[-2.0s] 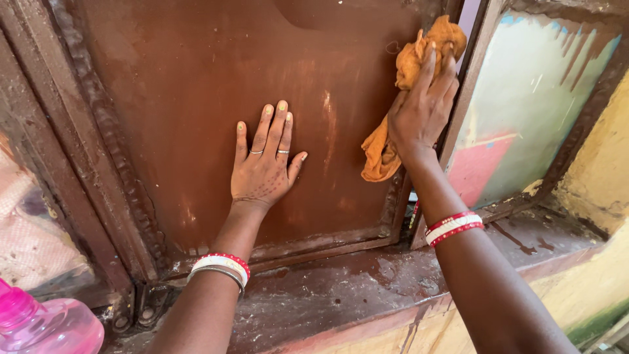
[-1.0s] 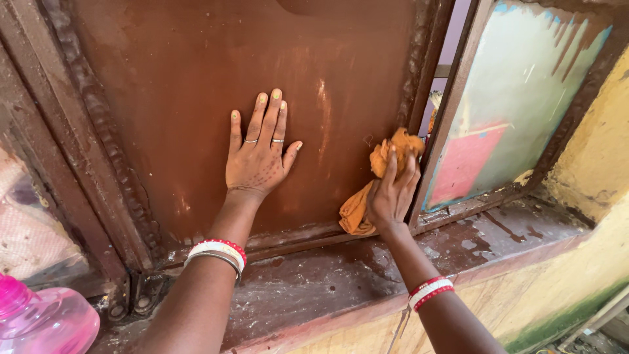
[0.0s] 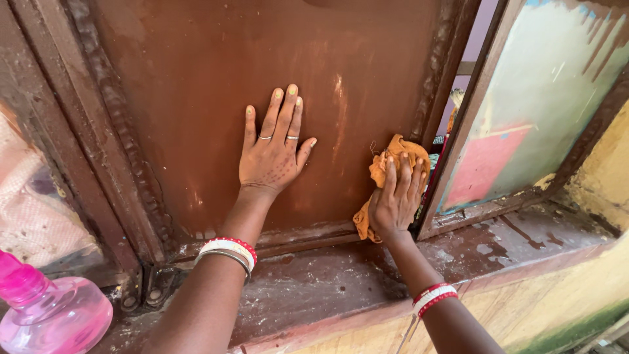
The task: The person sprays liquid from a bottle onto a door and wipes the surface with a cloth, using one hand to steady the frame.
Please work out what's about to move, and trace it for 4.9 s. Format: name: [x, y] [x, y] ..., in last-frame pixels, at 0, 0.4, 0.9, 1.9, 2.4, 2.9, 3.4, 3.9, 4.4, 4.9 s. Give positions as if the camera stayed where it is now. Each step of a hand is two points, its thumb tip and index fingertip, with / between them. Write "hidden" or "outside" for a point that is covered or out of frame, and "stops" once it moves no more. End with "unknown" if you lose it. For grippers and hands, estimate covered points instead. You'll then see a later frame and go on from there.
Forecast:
orange cloth: [391, 182] [348, 178] [372, 184] [370, 156] [382, 160] [379, 169] [396, 135] [407, 124] [395, 172] [400, 153]
left hand: [312, 138]/[296, 97] [312, 139]/[295, 97] [309, 141]/[294, 99] [308, 140]/[295, 99] [315, 140]/[294, 98] [345, 120]/[334, 76] [344, 121]/[336, 77] [342, 120]/[332, 77] stops
right hand: [384, 188]/[391, 158] [333, 185]/[335, 153] [376, 176]/[364, 156] [375, 142]/[369, 116] [382, 156]/[385, 126] [380, 165]/[382, 137] [406, 127]/[408, 96] [404, 124]/[429, 85] [392, 170]/[410, 142] [400, 147]/[420, 111]

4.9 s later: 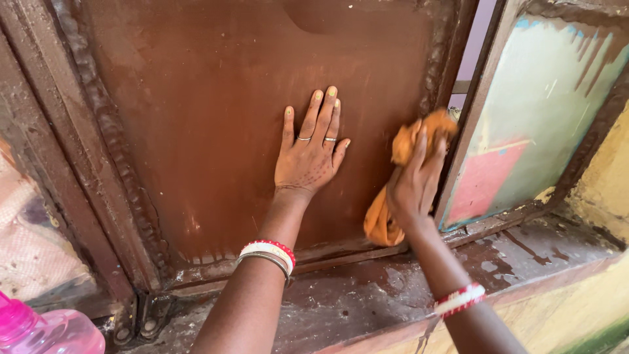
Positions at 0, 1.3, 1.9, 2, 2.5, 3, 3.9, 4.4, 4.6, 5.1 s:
orange cloth: [408, 172] [417, 134] [418, 113] [416, 114] [330, 124] [245, 144] [357, 130] [259, 121] [213, 134] [267, 144]
left hand: [347, 139]/[335, 98] [349, 139]/[336, 99] [344, 144]/[333, 100] [337, 148]/[331, 101] [247, 156]/[244, 105] [184, 160]/[176, 109] [160, 150]/[150, 101] [161, 149]/[153, 101] [155, 149]/[151, 104] [146, 149]/[143, 103]
right hand: [408, 166]/[427, 129] [415, 129]/[434, 87] [415, 116]/[430, 67] [411, 116]/[427, 66] [310, 129]/[309, 68] [236, 149]/[207, 91] [357, 129]/[363, 77] [255, 127]/[244, 71] [208, 141]/[186, 82] [272, 137]/[252, 88]

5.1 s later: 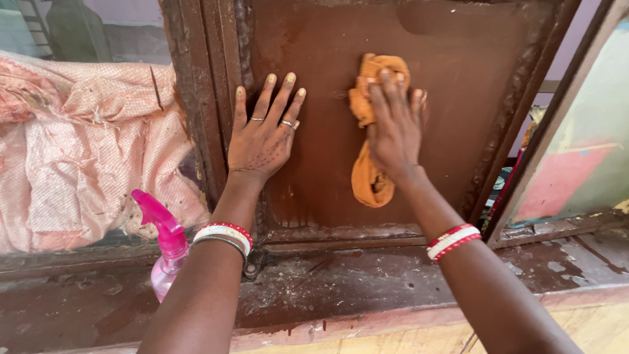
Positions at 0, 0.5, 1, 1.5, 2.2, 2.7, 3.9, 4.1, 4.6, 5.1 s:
orange cloth: [376, 126] [432, 120] [361, 109] [329, 141] [322, 102] [323, 152] [324, 140] [324, 157] [324, 194] [331, 226]
left hand: [294, 122]/[301, 89] [295, 123]/[300, 90] [309, 134]/[294, 86] [310, 140]/[287, 84] [313, 140]/[279, 82] [310, 140]/[278, 83] [312, 143]/[282, 88] [312, 151]/[284, 97] [305, 194]/[280, 148] [308, 223]/[285, 183]
right hand: [379, 121]/[373, 82] [431, 120]/[450, 75] [356, 112]/[354, 66] [319, 133]/[301, 107] [312, 105]/[296, 62] [300, 156]/[284, 123] [310, 141]/[292, 120] [305, 155]/[288, 138] [305, 197]/[288, 184] [302, 241]/[293, 230]

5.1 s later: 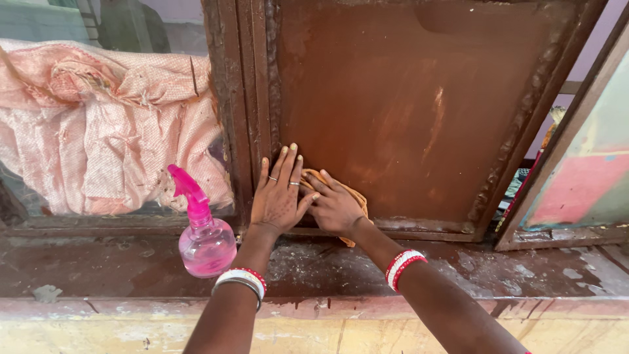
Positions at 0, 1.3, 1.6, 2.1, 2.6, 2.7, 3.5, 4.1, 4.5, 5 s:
orange cloth: [339, 200] [395, 210] [413, 201] [463, 192] [411, 163] [410, 164] [465, 145] [411, 101] [445, 96] [488, 102]
left hand: [317, 194]/[297, 155] [378, 215]/[370, 179] [393, 210]/[394, 178] [400, 170]/[394, 135] [388, 135]/[384, 101] [387, 135]/[384, 102] [382, 136]/[378, 103] [379, 138]/[370, 108] [381, 137]/[376, 104] [381, 137]/[377, 104]
right hand: [311, 212]/[303, 201] [375, 221]/[371, 218] [419, 211]/[391, 198] [468, 199]/[464, 167] [399, 167]/[407, 129] [400, 165]/[406, 129] [445, 130]/[491, 107] [370, 107]/[393, 59] [433, 87]/[463, 49] [485, 88]/[535, 56]

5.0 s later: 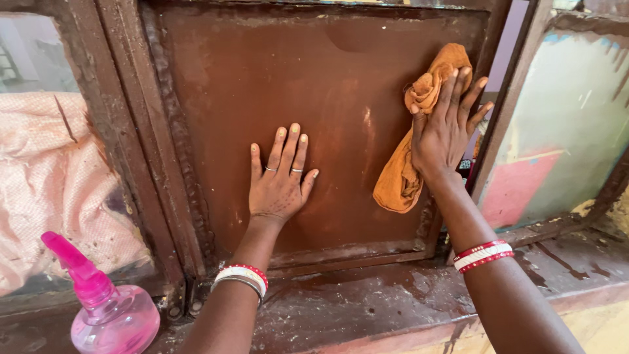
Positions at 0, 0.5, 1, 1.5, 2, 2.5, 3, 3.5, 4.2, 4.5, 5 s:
orange cloth: [421, 123] [354, 102] [324, 111] [408, 114] [407, 121] [332, 99] [367, 27] [426, 49] [264, 30] [274, 34] [300, 37]
left hand: [314, 171]/[302, 135] [312, 170]/[299, 134] [311, 170]/[299, 132] [308, 136]/[288, 86] [287, 80]/[265, 12] [284, 78]/[264, 11] [284, 74]/[266, 12] [284, 76]/[265, 15] [276, 84]/[263, 33] [279, 78]/[260, 27] [279, 76]/[256, 16]
right hand: [415, 108]/[457, 72] [330, 91]/[359, 48] [331, 106]/[313, 54] [413, 102]/[435, 49] [413, 108]/[441, 61] [325, 96]/[338, 44] [360, 4]/outside [422, 26]/outside [230, 24]/outside [259, 29]/outside [308, 31]/outside

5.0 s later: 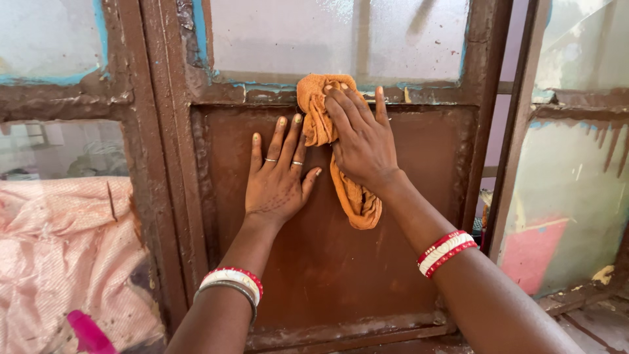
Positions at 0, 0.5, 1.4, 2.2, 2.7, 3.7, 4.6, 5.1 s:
orange cloth: [337, 143] [339, 145] [327, 150] [373, 144] [371, 143] [369, 145] [272, 140] [341, 148]
left hand: [318, 169]/[302, 128] [286, 190]/[284, 144] [279, 197]/[278, 151] [272, 192]/[267, 146] [271, 194]/[263, 147] [273, 195]/[263, 147] [264, 202]/[257, 158] [274, 199]/[262, 148]
right hand: [342, 138]/[329, 97] [330, 138]/[331, 96] [331, 132]/[315, 99] [373, 130]/[386, 93] [369, 131]/[384, 94] [363, 125]/[378, 91] [242, 127]/[256, 84] [353, 132]/[342, 95]

